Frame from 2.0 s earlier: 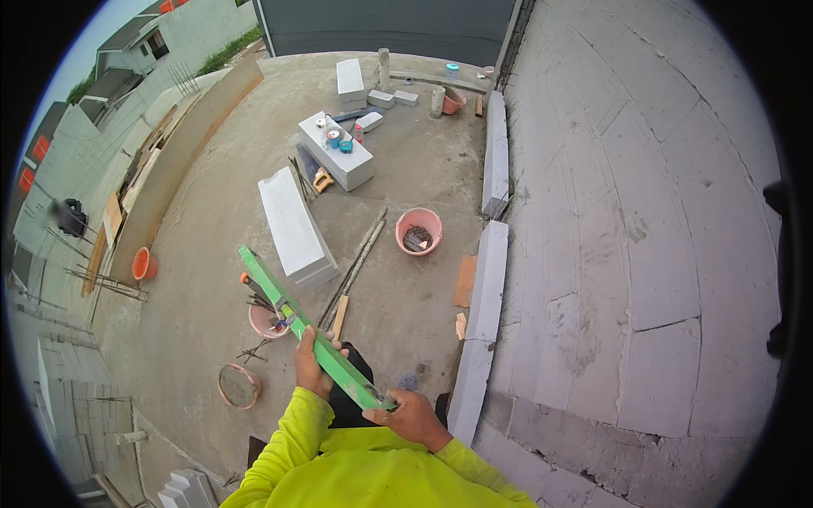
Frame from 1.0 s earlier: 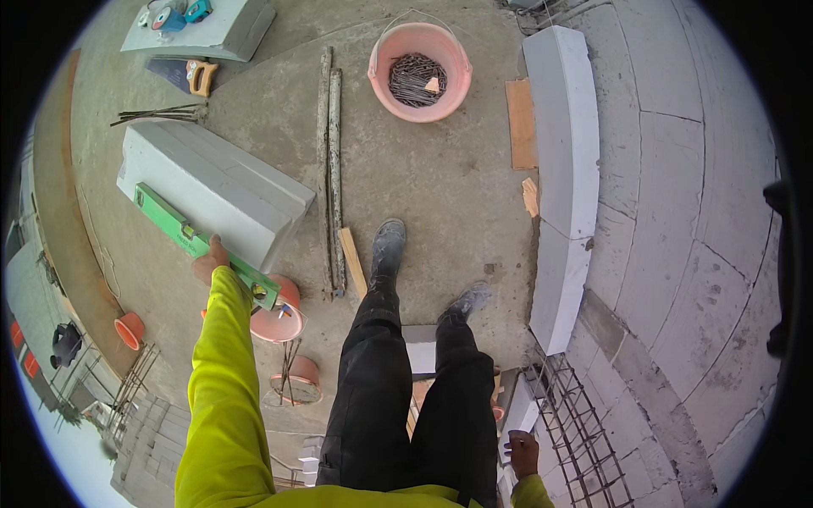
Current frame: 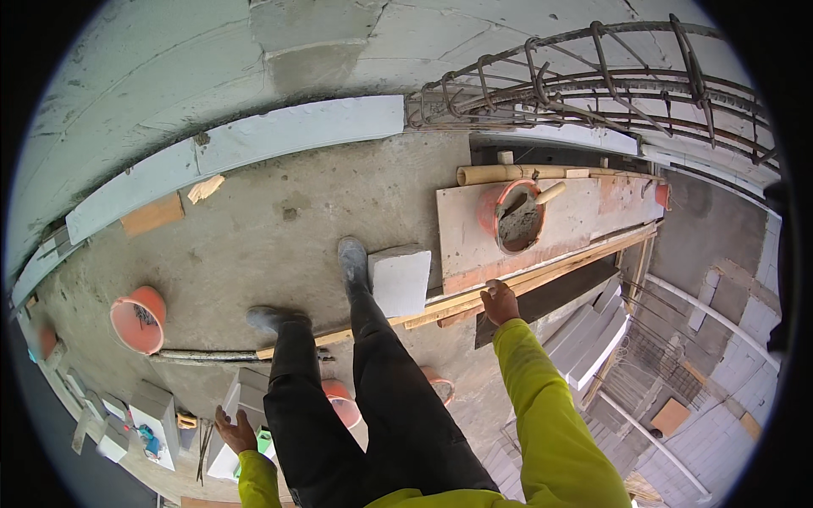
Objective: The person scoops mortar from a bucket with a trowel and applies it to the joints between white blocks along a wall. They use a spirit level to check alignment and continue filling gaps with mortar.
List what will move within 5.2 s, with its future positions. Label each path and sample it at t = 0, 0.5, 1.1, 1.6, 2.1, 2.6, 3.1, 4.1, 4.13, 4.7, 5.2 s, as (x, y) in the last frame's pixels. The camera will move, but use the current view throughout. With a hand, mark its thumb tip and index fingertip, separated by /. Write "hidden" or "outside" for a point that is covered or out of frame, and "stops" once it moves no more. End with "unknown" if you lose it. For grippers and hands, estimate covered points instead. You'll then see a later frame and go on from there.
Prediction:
orange mortar bucket with wire handle: (513, 216) (513, 216) (408, 235) (262, 240) (280, 244) (282, 240) (283, 233) (291, 229) (292, 229) (271, 245) (272, 247)
trowel with wooden handle: (536, 201) (536, 201) (442, 218) (283, 238) (301, 241) (301, 224) (341, 220) (297, 268) (298, 268) (346, 242) (383, 125)
left hand: (237, 413)/(217, 406) (241, 408)/(219, 396) (309, 350)/(292, 334) (291, 293)/(275, 283) (236, 273)/(241, 269) (242, 264)/(243, 253) (240, 245)/(243, 240) (250, 248)/(252, 245) (251, 248)/(252, 245) (229, 260)/(224, 252) (235, 285)/(214, 279)
right hand: (482, 294)/(489, 284) (502, 253)/(509, 255) (446, 256)/(452, 267) (264, 262)/(268, 271) (317, 257)/(311, 235) (317, 236)/(303, 216) (347, 243)/(338, 217) (307, 288)/(306, 279) (308, 289)/(306, 279) (352, 271)/(349, 258) (387, 131)/(382, 137)

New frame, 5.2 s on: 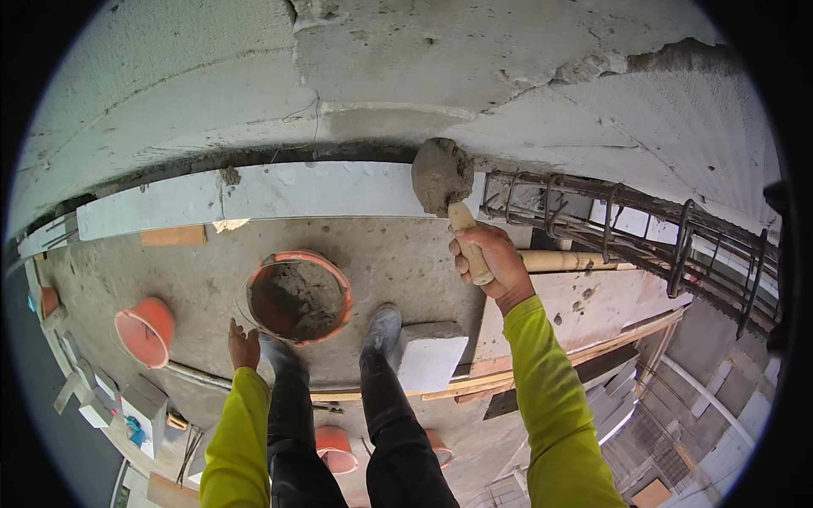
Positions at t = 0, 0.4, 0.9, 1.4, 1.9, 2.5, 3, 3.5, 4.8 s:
orange mortar bucket with wire handle: (299, 297) (301, 298) (302, 297) (304, 297) (303, 297) (317, 292) (318, 291) (315, 286) (306, 292)
trowel with wooden handle: (455, 207) (457, 179) (465, 167) (469, 164) (471, 164) (368, 315) (338, 321) (316, 336) (469, 197)
left hand: (252, 332)/(230, 317) (262, 331)/(242, 320) (265, 331)/(244, 321) (267, 334)/(247, 323) (267, 337)/(247, 326) (274, 319)/(273, 318) (281, 313)/(283, 309) (255, 300)/(267, 301) (273, 368)/(264, 359)
right hand: (464, 232)/(454, 234) (496, 187)/(467, 181) (519, 151)/(503, 150) (533, 139)/(510, 142) (528, 152)/(504, 146) (397, 339)/(398, 317) (354, 351)/(354, 325) (334, 374)/(327, 341) (505, 246)/(492, 210)

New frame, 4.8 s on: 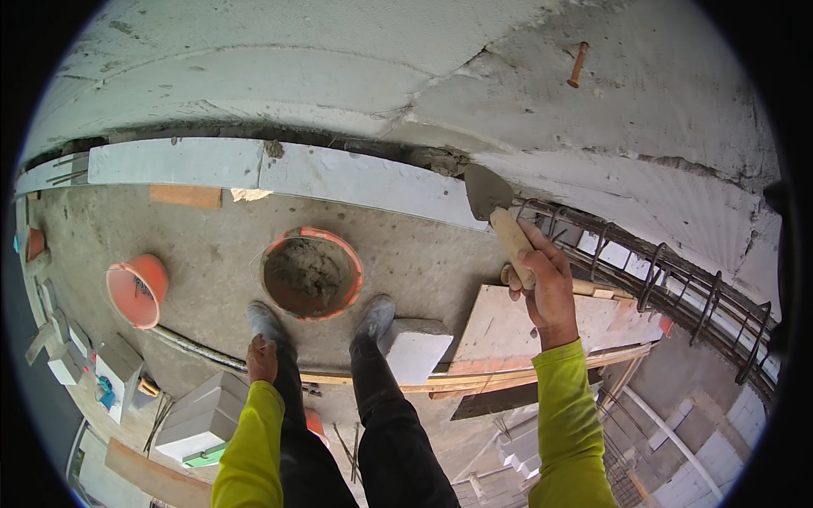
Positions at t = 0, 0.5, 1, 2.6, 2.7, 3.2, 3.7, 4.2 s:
orange mortar bucket with wire handle: (311, 273) (311, 274) (331, 266) (337, 267) (338, 267) (249, 343) (115, 377) (168, 286)
trowel with wooden handle: (497, 213) (463, 206) (373, 274) (479, 226) (480, 229) (288, 358) (205, 398) (240, 351)
left hand: (269, 342)/(259, 333) (270, 296)/(266, 292) (296, 278)/(292, 285) (306, 284)/(300, 289) (311, 285)/(303, 293) (221, 363)/(207, 375) (110, 399)/(96, 403) (139, 332)/(135, 319)
right hand: (520, 256)/(511, 226) (481, 259)/(480, 222) (398, 310)/(396, 284) (477, 271)/(486, 240) (476, 277)/(486, 245) (337, 380)/(308, 352) (231, 446)/(219, 396) (266, 405)/(254, 347)

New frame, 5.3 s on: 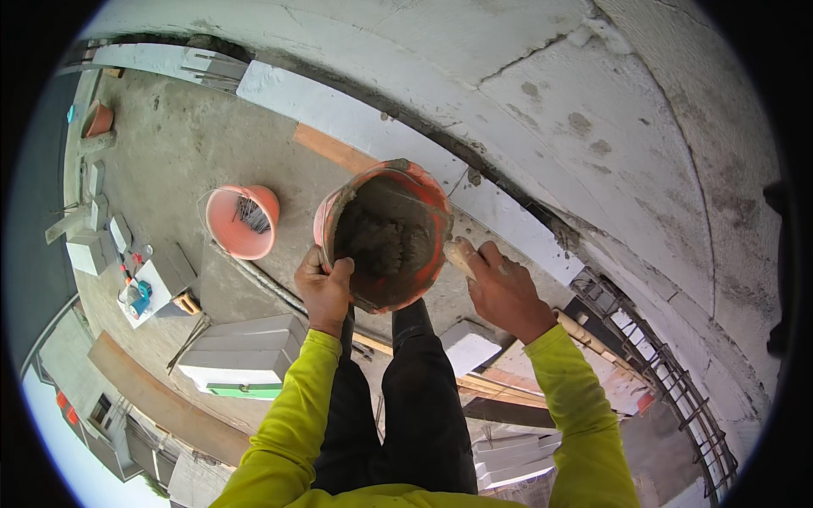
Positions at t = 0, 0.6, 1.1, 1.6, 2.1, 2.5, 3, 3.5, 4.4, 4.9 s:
orange mortar bucket with wire handle: (384, 236) (395, 244) (384, 260) (355, 250) (353, 255) (369, 245) (381, 235) (397, 257) (334, 266) (337, 263)
trowel with wooden handle: (450, 241) (424, 270) (380, 314) (486, 215) (492, 190) (501, 193) (442, 253) (394, 297) (491, 200) (415, 282)
left hand: (345, 258)/(335, 272) (351, 277)/(318, 290) (317, 281)/(315, 268) (307, 274)/(307, 268) (306, 283)/(306, 280) (322, 270)/(321, 270) (340, 254)/(328, 272) (352, 278)/(327, 290) (290, 295)/(291, 292) (294, 294)/(288, 307)
right hand: (477, 282)/(467, 244) (446, 311)/(437, 261) (405, 358)/(396, 311) (509, 241)/(495, 226) (496, 219)/(495, 199) (510, 236)/(508, 204) (475, 296)/(457, 260) (427, 333)/(410, 294) (495, 244)/(494, 209) (456, 326)/(433, 289)

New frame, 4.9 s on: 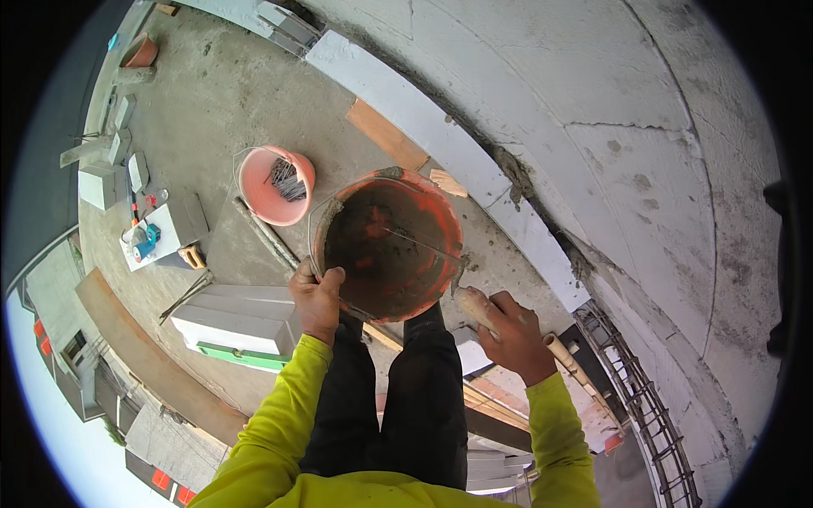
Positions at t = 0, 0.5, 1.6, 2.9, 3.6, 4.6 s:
orange mortar bucket with wire handle: (387, 246) (292, 255) (183, 212) (209, 119) hidden hidden
trowel with wooden handle: (457, 279) (313, 286) (226, 277) (224, 115) hidden hidden
left hand: (337, 268)/(329, 279) (231, 292)/(222, 306) (144, 263)/(135, 274) (165, 163)/(157, 184) unknown
right hand: (484, 326)/(474, 288) (368, 340)/(328, 298) (250, 332)/(249, 274) (259, 147)/(228, 117) unknown

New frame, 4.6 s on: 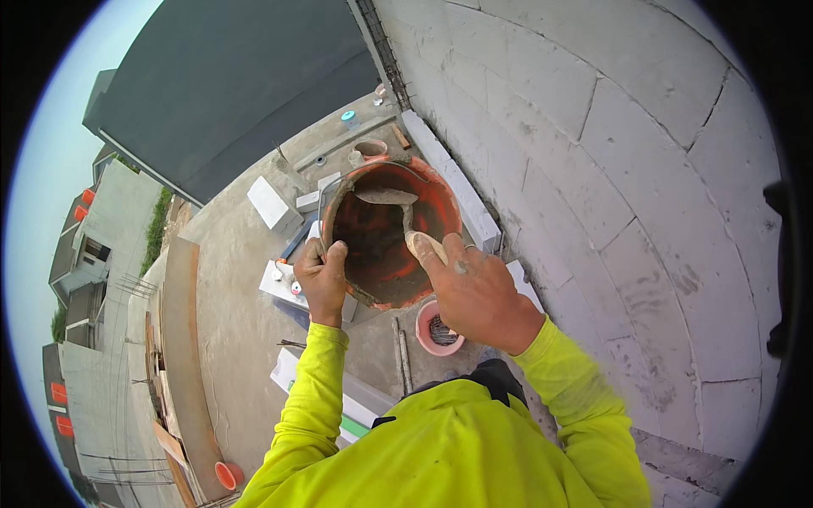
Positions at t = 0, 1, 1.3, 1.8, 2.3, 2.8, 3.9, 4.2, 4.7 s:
orange mortar bucket with wire handle: (391, 231) (407, 242) (398, 230) (410, 224) (452, 213) (433, 268) (410, 336) (394, 345) (390, 420)
trowel with wooden handle: (408, 222) (440, 265) (411, 271) (443, 244) (436, 259) (516, 289) (522, 324) (475, 308) (418, 299)
left hand: (336, 243)/(324, 268) (371, 246)/(349, 272) (362, 240)/(341, 265) (382, 241)/(354, 257) (409, 219)/(389, 230) (396, 273)/(399, 278) (385, 357)/(385, 356) (381, 371)/(380, 371) (385, 449)/(381, 447)
right hand: (443, 296)/(421, 248) (463, 304)/(451, 269) (445, 307)/(425, 268) (464, 288)/(453, 247) (468, 291)/(448, 265) (538, 313)/(526, 299) (529, 343)/(532, 336) (483, 326)/(485, 320) (426, 316)/(426, 311)

